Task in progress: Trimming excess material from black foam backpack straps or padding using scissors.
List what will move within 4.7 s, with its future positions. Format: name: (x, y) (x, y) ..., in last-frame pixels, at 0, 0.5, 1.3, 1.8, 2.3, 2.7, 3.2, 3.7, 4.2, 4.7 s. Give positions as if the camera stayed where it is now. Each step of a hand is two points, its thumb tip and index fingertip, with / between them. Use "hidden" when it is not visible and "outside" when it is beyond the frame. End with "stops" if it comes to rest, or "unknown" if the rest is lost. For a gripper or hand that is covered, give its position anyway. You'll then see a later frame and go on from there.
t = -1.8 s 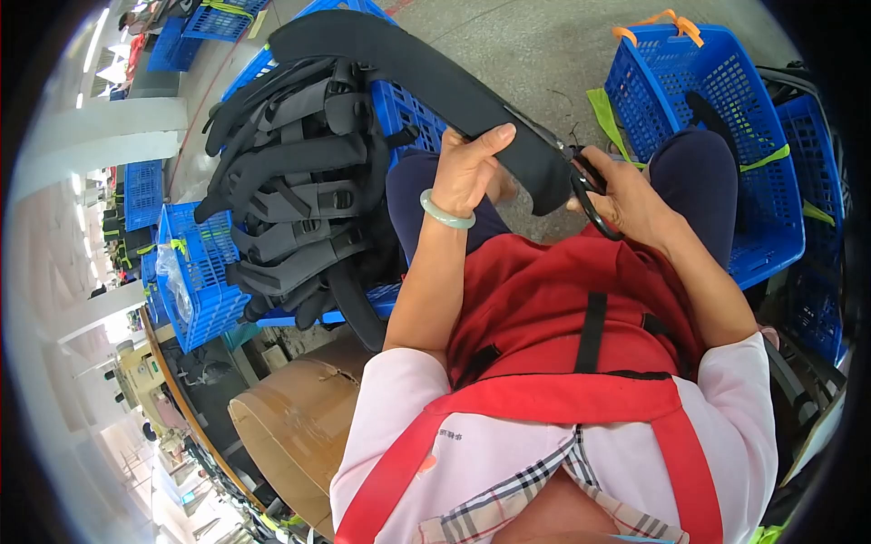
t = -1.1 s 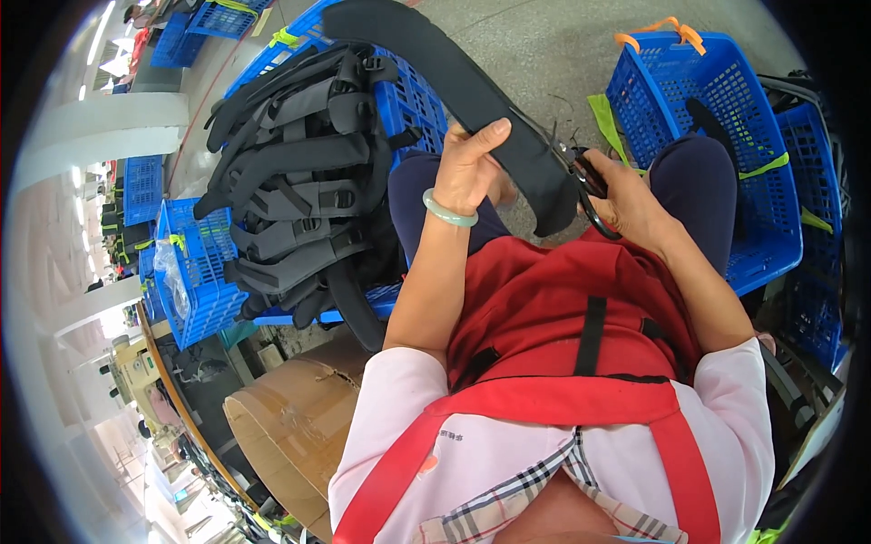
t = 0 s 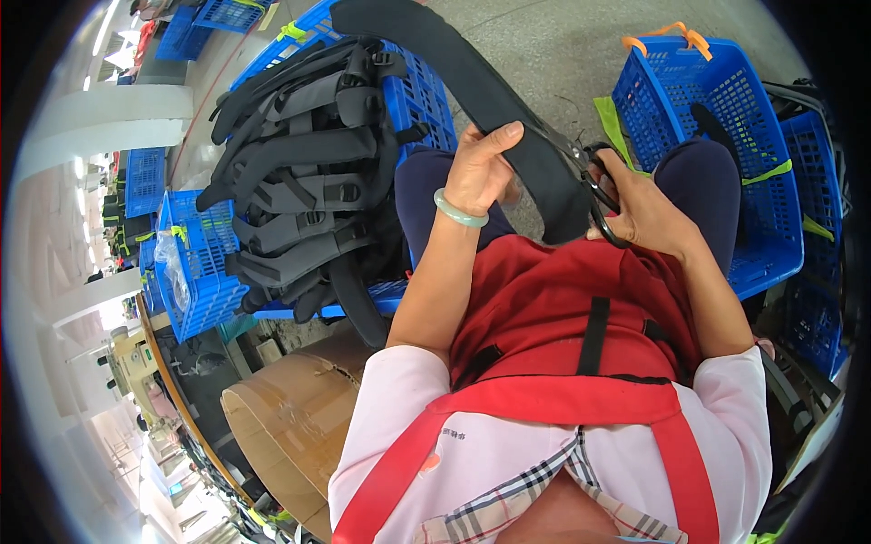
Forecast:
black-handled scissors: (582, 166) (583, 164) (576, 156) (582, 154) (569, 155) (570, 163) stops
left hand: (516, 131)/(512, 117) (527, 139)/(526, 122) (518, 127)/(514, 114) (496, 116)/(491, 102) (517, 124)/(512, 110) (509, 123)/(504, 110) (507, 122)/(502, 108) (512, 126)/(511, 111) (508, 120)/(500, 111) (516, 127)/(509, 116)
right hand: (587, 226)/(598, 173) (583, 192)/(595, 175) (582, 190)/(589, 162) (599, 189)/(595, 169) (564, 192)/(580, 166) (564, 199)/(577, 172) (572, 215)/(583, 169) (571, 200)/(587, 187) (569, 201)/(583, 185) (567, 194)/(581, 178)

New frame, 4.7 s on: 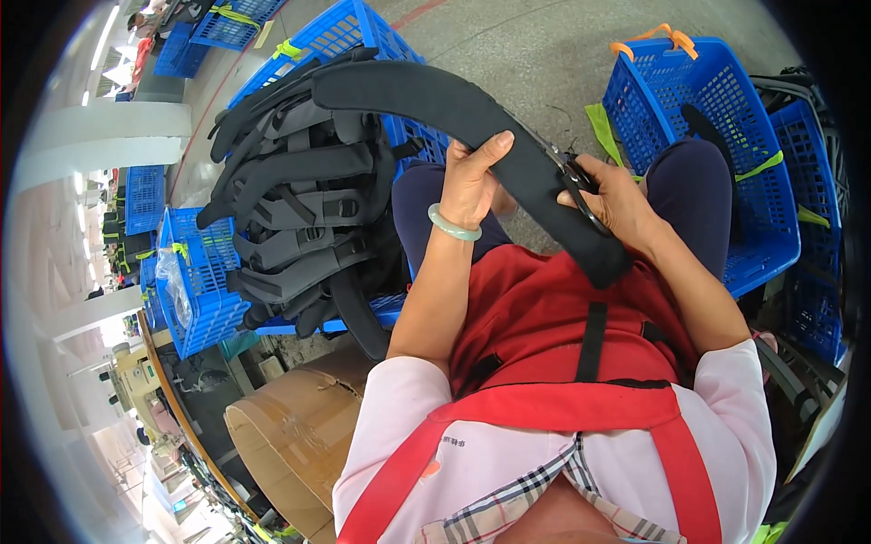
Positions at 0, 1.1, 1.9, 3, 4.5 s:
black-handled scissors: (563, 170) (593, 72) (598, 97) (613, 182) (644, 189)
black padded backpack strap: (487, 125) (547, 119) (557, 194) (553, 206) (570, 229)
left hand: (507, 139)/(499, 128) (584, 173)/(581, 159) (563, 162)/(565, 150) (546, 148)/(553, 144) (585, 183)/(594, 170)
right hand: (559, 201)/(572, 186) (554, 100)/(569, 83) (564, 124)/(579, 118) (608, 225)/(631, 190) (647, 236)/(666, 206)

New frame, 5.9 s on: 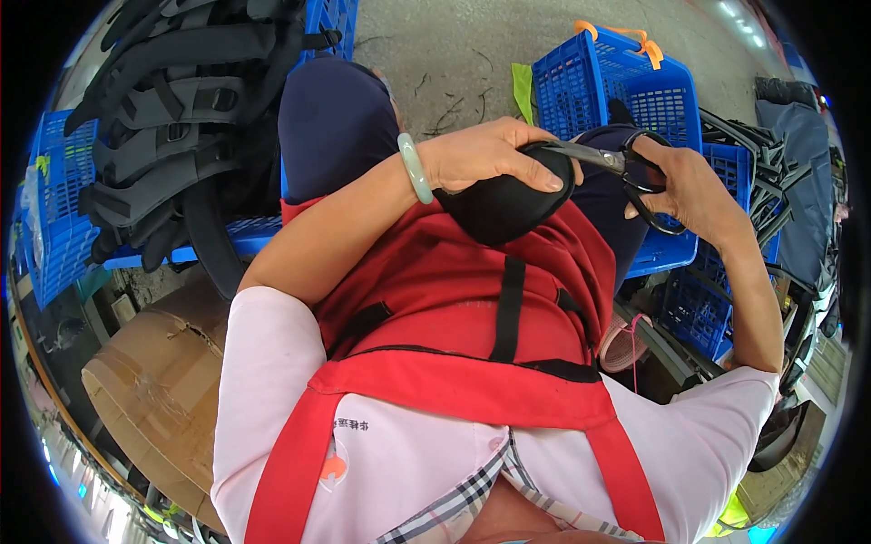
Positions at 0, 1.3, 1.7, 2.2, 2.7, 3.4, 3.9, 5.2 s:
black-handled scissors: (619, 165) (601, 149) (592, 97) (684, 124) (586, 85) (536, 112) (540, 120) (537, 120)
black padded backpack strap: (506, 204) (505, 209) (505, 167) (568, 84) outside outside outside outside
left hand: (561, 189)/(576, 181) (555, 200)/(567, 189) (547, 129)/(552, 121) (554, 125)/(553, 138) (543, 50)/(543, 26) (477, 23)/(485, 5) (481, 25)/(482, 4) (481, 75)/(482, 51)
right hand: (639, 215)/(652, 165) (626, 174)/(628, 119) (581, 137)/(593, 119) (633, 105)/(648, 110) (545, 117)/(547, 96) (504, 173)/(527, 120) (516, 165)/(519, 136) (518, 183)/(546, 145)

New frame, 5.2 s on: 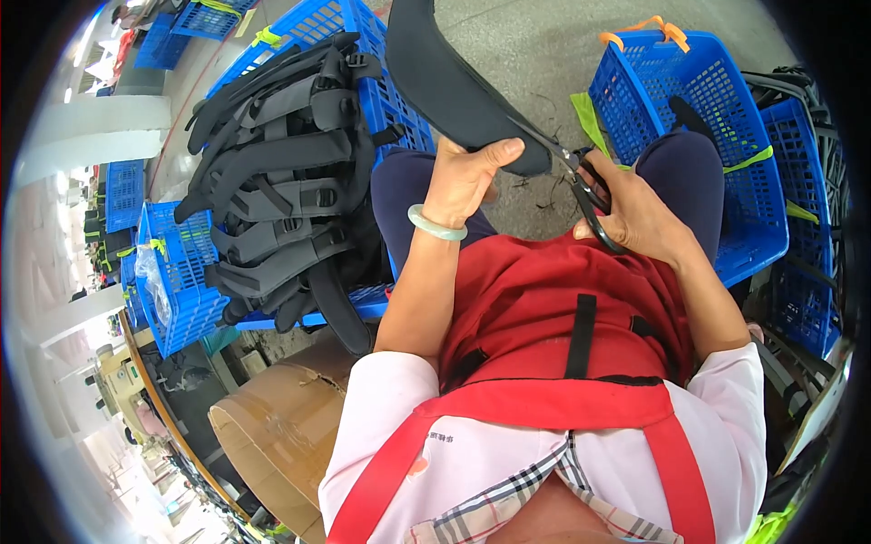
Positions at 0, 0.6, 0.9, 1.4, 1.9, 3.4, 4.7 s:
black padded backpack strap: (433, 75) (441, 70) (433, 75) (442, 78) (437, 84) (437, 89) (451, 91)
left hand: (511, 146)/(504, 124) (491, 133)/(487, 113) (500, 141)/(494, 120) (485, 127)/(475, 112) (496, 139)/(483, 116) (496, 142)/(484, 120) (488, 138)/(484, 112)
right hand: (568, 231)/(591, 186) (560, 223)/(579, 188) (552, 222)/(575, 175) (565, 204)/(580, 175) (564, 206)/(575, 171) (569, 205)/(580, 171) (567, 195)/(577, 170)

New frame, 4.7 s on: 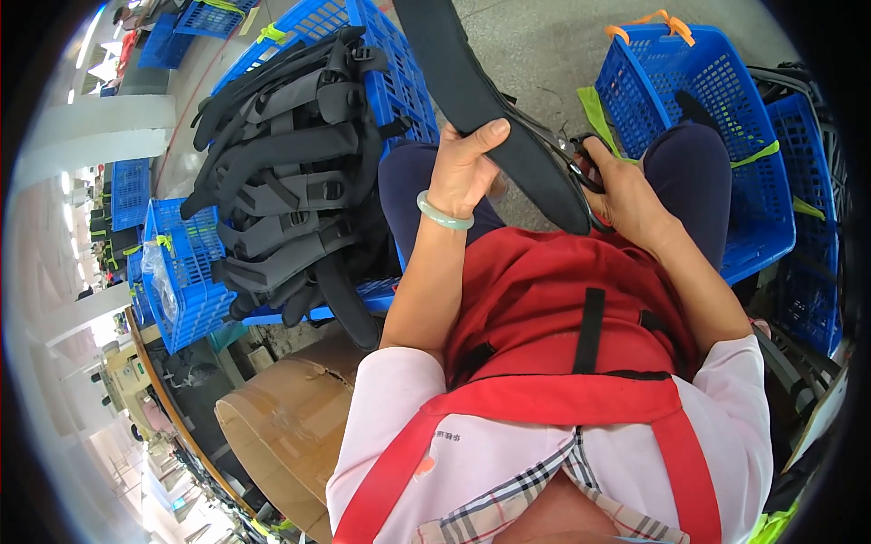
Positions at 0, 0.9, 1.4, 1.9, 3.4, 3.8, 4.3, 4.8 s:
black-handled scissors: (572, 156) (570, 151) (564, 144) (566, 146) (562, 155) (565, 154) (574, 151) (714, 106)
black padded backpack strap: (460, 82) (470, 92) (475, 100) (483, 102) (495, 135) (505, 136) (535, 145) (660, 90)
left hand: (498, 127)/(493, 102) (496, 119)/(492, 100) (508, 128)/(500, 112) (515, 130)/(509, 111) (502, 141)/(495, 119) (506, 133)/(498, 117) (531, 143)/(530, 122) (616, 104)/(612, 91)
right hand: (577, 186)/(586, 160) (572, 179)/(585, 157) (565, 177)/(581, 156) (564, 173)/(582, 156) (576, 203)/(578, 164) (564, 194)/(570, 171) (566, 181)/(575, 163) (695, 87)/(693, 93)

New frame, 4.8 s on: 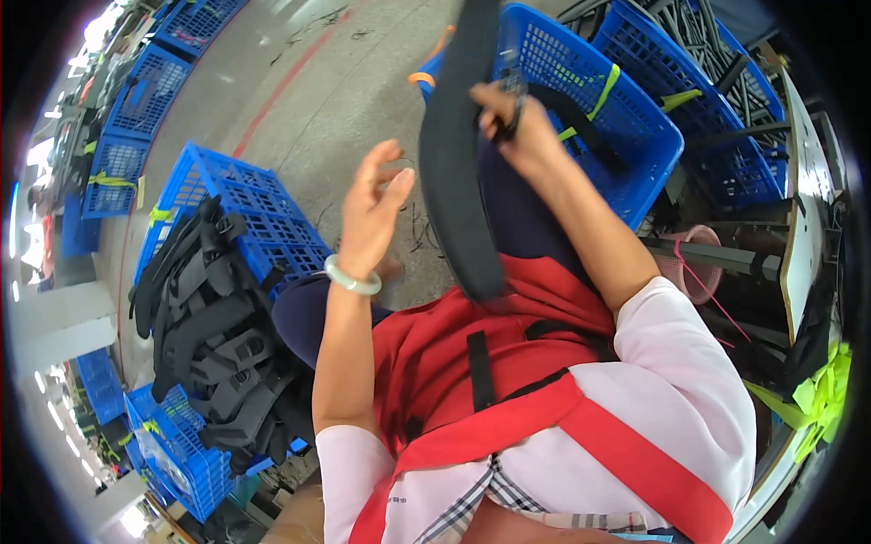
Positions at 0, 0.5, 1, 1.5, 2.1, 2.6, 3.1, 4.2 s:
black-handled scissors: (510, 98) (592, 169) (526, 91) (458, 76) (381, 142) (357, 197) (378, 209) (373, 233)
black padded backpack strap: (453, 122) (570, 126) hidden hidden hidden hidden hidden hidden
black padded backpack strap: (191, 333) (191, 333) (191, 333) (195, 333) (220, 312) (254, 236) (280, 238) (292, 244)
left hand: (407, 174)/(405, 160) (449, 217)/(458, 198) outside (228, 299)/(222, 320) (273, 301)/(250, 279) (343, 250)/(331, 225) (286, 228)/(275, 220) (300, 237)/(289, 228)
right hand: (482, 95)/(486, 101) (576, 158)/(575, 158) (507, 91)/(508, 89) (456, 98)/(458, 88) (380, 174)/(383, 168) (361, 247)/(372, 225) (395, 252)/(397, 220) (376, 265)/(388, 230)

